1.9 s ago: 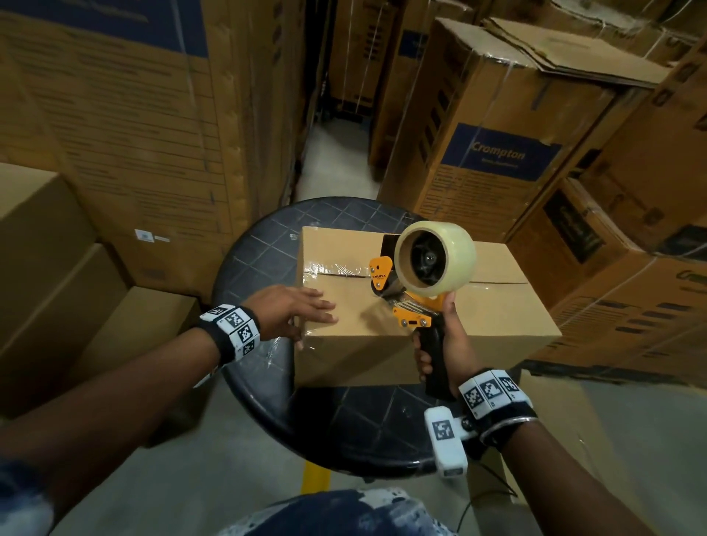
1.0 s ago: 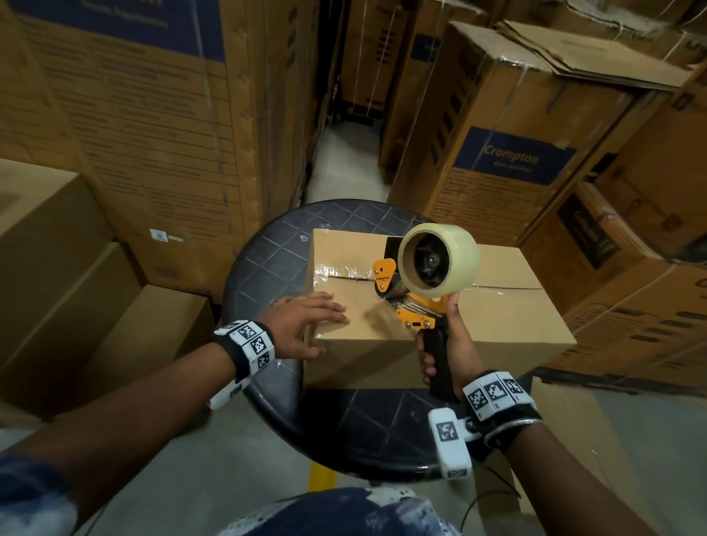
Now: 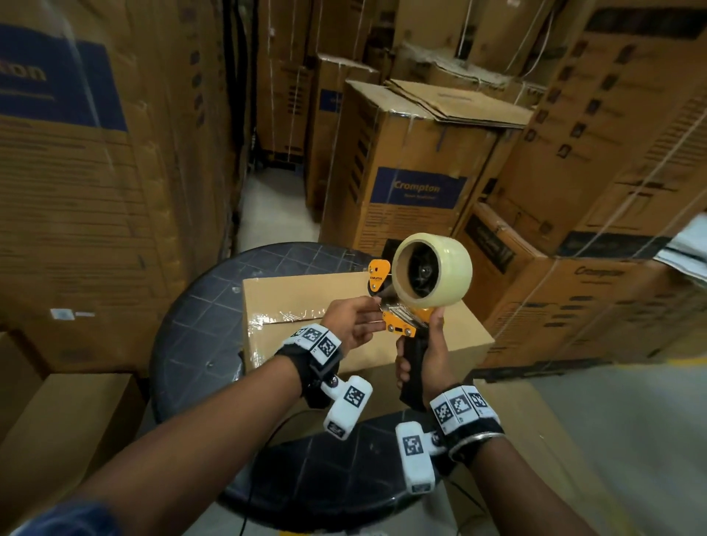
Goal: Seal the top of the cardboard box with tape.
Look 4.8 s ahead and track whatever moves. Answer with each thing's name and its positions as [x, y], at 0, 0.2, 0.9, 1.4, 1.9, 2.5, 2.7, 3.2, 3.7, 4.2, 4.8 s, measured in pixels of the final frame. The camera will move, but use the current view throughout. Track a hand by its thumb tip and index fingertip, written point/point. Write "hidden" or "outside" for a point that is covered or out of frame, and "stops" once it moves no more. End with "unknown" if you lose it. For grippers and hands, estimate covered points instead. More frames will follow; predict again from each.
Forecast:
orange tape dispenser with clear tape roll: [418, 298] [430, 304] [457, 316] [445, 316] [446, 311] [444, 304] [447, 302] [468, 298] [496, 264] [501, 260] [497, 264]
left hand: [376, 301]/[382, 305] [390, 305]/[394, 311] [380, 283]/[409, 303] [385, 280]/[406, 299] [380, 290]/[394, 319] [387, 289]/[405, 331] [388, 285]/[407, 326] [408, 283]/[418, 308] [450, 258]/[453, 263] [452, 253]/[456, 265] [441, 259]/[434, 261]
right hand: [441, 310]/[400, 356] [452, 314]/[410, 361] [477, 330]/[423, 366] [467, 330]/[417, 369] [469, 323]/[419, 363] [466, 315]/[418, 357] [470, 313]/[423, 356] [489, 305]/[450, 346] [516, 269]/[492, 304] [518, 265]/[496, 293] [516, 265]/[493, 301]

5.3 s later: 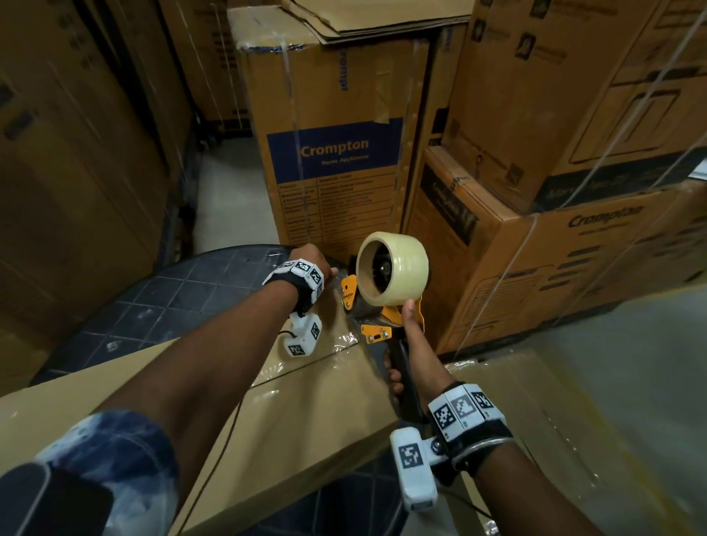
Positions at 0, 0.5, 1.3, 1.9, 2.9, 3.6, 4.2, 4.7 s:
orange tape dispenser with clear tape roll: [383, 302] [379, 301] [374, 303] [389, 332] [396, 351] [407, 377] [421, 411] [424, 415]
plain cardboard box: [221, 425] [222, 426] [217, 422] [228, 417] [241, 415] [236, 422] [235, 414] [227, 407]
left hand: [339, 269]/[320, 277] [334, 276]/[317, 277] [334, 286]/[319, 285] [341, 288]/[322, 288] [342, 319]/[347, 307] [356, 346]/[362, 334] [353, 341]/[362, 333] [369, 382]/[377, 363]
right hand: [408, 300]/[391, 365] [401, 295]/[386, 361] [395, 292]/[383, 361] [413, 328]/[398, 398] [421, 349]/[407, 421] [434, 381]/[416, 453] [449, 416]/[434, 492] [454, 422]/[435, 496]

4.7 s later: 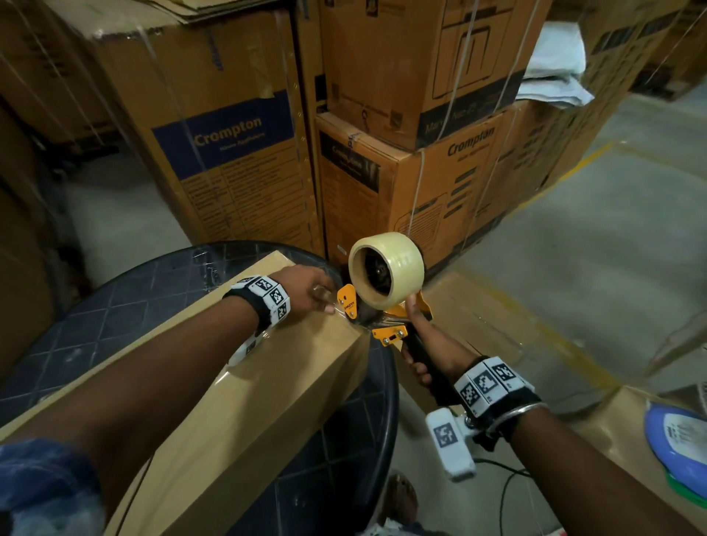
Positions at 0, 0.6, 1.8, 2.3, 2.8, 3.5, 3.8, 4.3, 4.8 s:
orange tape dispenser with clear tape roll: [384, 302] [344, 284] [380, 329] [388, 337] [397, 360] [395, 362] [393, 362] stops
plain cardboard box: [210, 392] [182, 389] [160, 407] [154, 413] [152, 414] [150, 406] stops
left hand: [334, 309]/[335, 295] [296, 295]/[298, 287] [320, 310]/[325, 305] [320, 311]/[328, 304] [349, 313]/[354, 310] [349, 342]/[351, 321] [351, 346]/[350, 320] [350, 341]/[337, 305] [354, 336]/[342, 310]
right hand: [406, 293]/[410, 357] [360, 274]/[371, 335] [400, 321]/[412, 376] [412, 335]/[424, 388] [420, 357]/[419, 399] [419, 355]/[399, 395] [415, 356]/[405, 405] [409, 352]/[406, 392] [409, 353]/[405, 395]

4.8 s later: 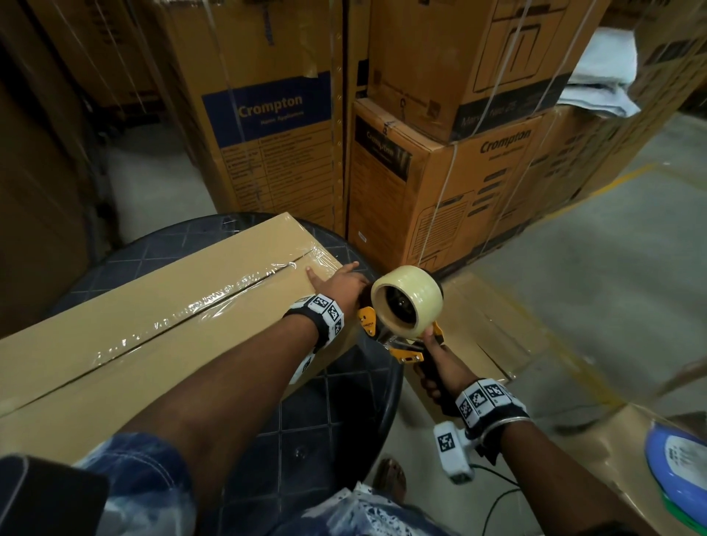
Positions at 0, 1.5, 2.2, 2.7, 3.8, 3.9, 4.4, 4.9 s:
orange tape dispenser with clear tape roll: [403, 327] [403, 288] [355, 302] [352, 301] [350, 291] stops
plain cardboard box: [182, 337] [192, 346] [190, 340] [191, 335] [161, 356] [160, 356] [143, 367] [134, 372]
left hand: [369, 307]/[361, 283] [368, 282]/[370, 268] [334, 299]/[291, 263] [338, 304]/[293, 265] [332, 318]/[286, 273] [325, 320]/[284, 273] [286, 298]/[257, 270] [276, 304]/[244, 281]
right hand: [423, 321]/[412, 365] [418, 283]/[412, 327] [365, 296]/[365, 340] [366, 298]/[355, 338] [326, 253]/[313, 258] [314, 252]/[301, 256] [297, 281]/[292, 271] [300, 286]/[293, 265]

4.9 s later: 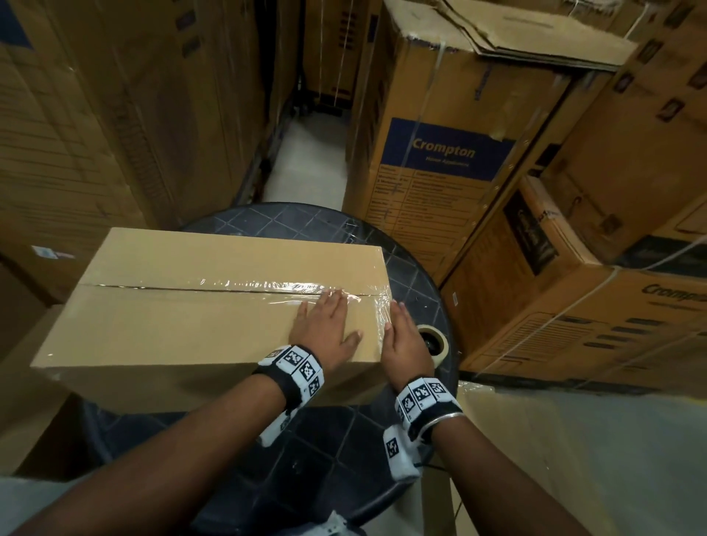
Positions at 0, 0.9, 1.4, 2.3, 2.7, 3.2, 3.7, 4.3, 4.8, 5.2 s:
plain cardboard box: [226, 313] [222, 316] [218, 315] [237, 318] [242, 320] [252, 316] [257, 315] [256, 318] [237, 316] [232, 317]
left hand: [359, 327]/[344, 290] [305, 326]/[298, 297] [304, 324]/[294, 289] [306, 322]/[300, 292] [307, 323]/[300, 292] [306, 321]/[300, 292] [306, 321]/[301, 293] [308, 320]/[294, 290] [305, 321]/[291, 289] [272, 328]/[261, 292]
right hand: [387, 323]/[391, 299] [340, 318]/[367, 293] [313, 323]/[327, 295] [373, 291]/[379, 271] [370, 283]/[381, 257] [365, 270]/[369, 256] [366, 269]/[385, 255] [368, 267]/[369, 265] [356, 304]/[375, 268] [337, 315]/[361, 285]

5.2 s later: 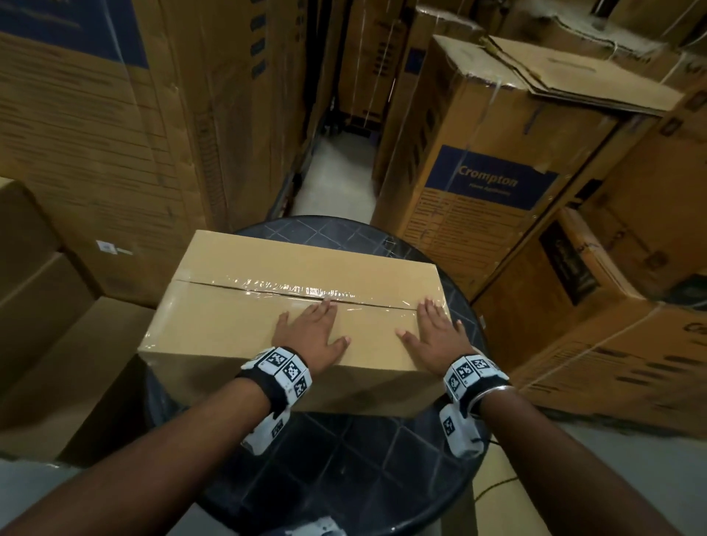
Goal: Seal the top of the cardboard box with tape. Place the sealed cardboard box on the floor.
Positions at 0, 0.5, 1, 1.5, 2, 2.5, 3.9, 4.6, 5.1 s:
plain cardboard box: [304, 320] [303, 322] [318, 321] [325, 324] [320, 320] [307, 320] [278, 314] [283, 314] [284, 314]
left hand: [345, 334]/[332, 300] [280, 310]/[270, 283] [303, 321]/[295, 294] [247, 303]/[235, 284] [239, 315]/[236, 281] [223, 297]/[225, 281] [184, 295]/[192, 272] [201, 266]/[203, 237] [217, 253]/[220, 233]
right hand: [401, 327]/[420, 301] [401, 326]/[421, 301] [408, 320]/[420, 294] [408, 320]/[425, 295] [393, 312]/[421, 299] [275, 310]/[319, 295] [138, 358]/[218, 294] [169, 369]/[214, 293] [121, 354]/[213, 292]

